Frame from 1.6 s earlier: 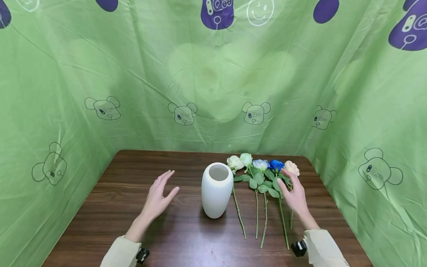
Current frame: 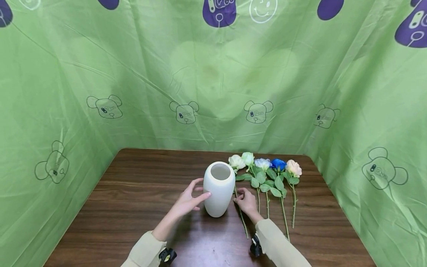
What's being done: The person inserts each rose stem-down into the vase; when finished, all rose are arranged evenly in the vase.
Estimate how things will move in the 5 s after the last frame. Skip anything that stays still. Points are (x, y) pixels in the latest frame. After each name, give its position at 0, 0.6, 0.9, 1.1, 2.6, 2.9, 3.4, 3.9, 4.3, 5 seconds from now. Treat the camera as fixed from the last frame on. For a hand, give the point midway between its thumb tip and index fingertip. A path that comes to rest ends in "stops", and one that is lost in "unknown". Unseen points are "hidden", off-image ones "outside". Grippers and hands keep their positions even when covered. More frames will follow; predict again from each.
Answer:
cream white rose: (236, 162) (237, 157) (241, 149) (247, 141) (264, 92) (218, 106) (209, 126) (213, 145) stops
right hand: (236, 196) (243, 196) (246, 193) (248, 188) (240, 151) (224, 165) (222, 172) (233, 169) (247, 174) (258, 187)

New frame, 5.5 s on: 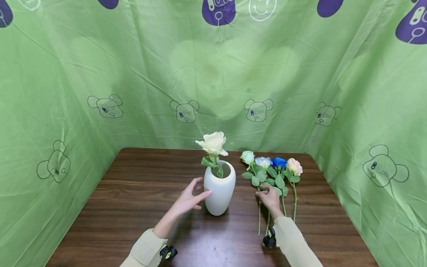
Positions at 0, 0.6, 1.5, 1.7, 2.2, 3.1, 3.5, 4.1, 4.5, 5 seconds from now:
pale green rose: (248, 157) (245, 158) (251, 121) (262, 110) (313, 89) (234, 87) (244, 74) (234, 92) (222, 117) (225, 124)
right hand: (259, 191) (257, 191) (253, 173) (257, 166) (278, 145) (235, 156) (239, 153) (231, 158) (229, 168) (232, 143)

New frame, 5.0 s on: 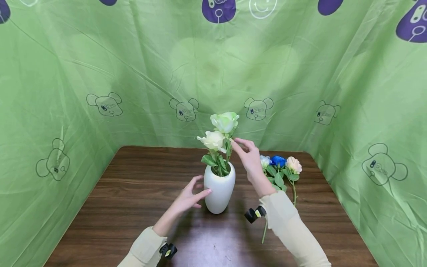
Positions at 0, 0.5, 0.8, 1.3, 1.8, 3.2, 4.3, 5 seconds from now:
pale green rose: (225, 122) (219, 123) (237, 125) (224, 134) stops
light blue rose: (265, 161) (265, 161) (265, 161) (265, 161) (265, 161) (262, 161) (263, 145) (268, 119)
right hand: (232, 142) (223, 147) (231, 150) (223, 158) (233, 154) (265, 192) (262, 179) (262, 161)

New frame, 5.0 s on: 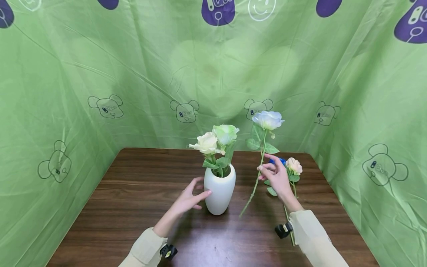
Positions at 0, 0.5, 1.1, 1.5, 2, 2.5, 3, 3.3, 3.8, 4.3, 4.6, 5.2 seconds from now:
light blue rose: (268, 120) (300, 104) (339, 87) (269, 80) (190, 126) (184, 142) (203, 149) stops
right hand: (262, 161) (275, 146) (283, 133) (246, 141) (216, 165) (216, 175) (221, 162) (209, 167) (209, 167) (238, 157) (255, 162) (277, 176)

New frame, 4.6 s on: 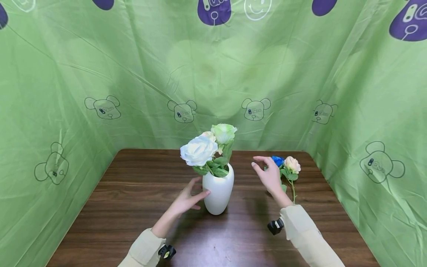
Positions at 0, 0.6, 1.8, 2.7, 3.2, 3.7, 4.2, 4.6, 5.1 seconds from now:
dark blue rose: (278, 161) (278, 161) (272, 163) (260, 157) (263, 130) (277, 113) (308, 97) (345, 82) (306, 91)
right hand: (253, 161) (275, 175) (275, 190) (270, 184) (266, 162) (269, 150) (279, 138) (294, 123) (265, 131)

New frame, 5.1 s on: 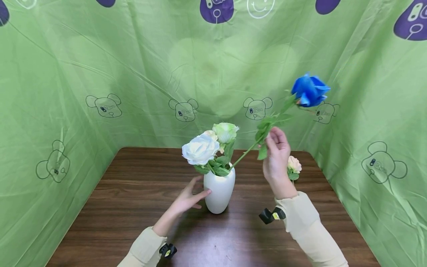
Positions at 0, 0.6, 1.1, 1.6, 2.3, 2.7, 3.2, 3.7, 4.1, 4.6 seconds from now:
dark blue rose: (310, 90) (232, 126) (233, 124) (231, 124) (225, 140) (231, 141) stops
right hand: (268, 130) (224, 160) (236, 149) (225, 140) (222, 158) (228, 156) (260, 158) (281, 172) (296, 184) (295, 195)

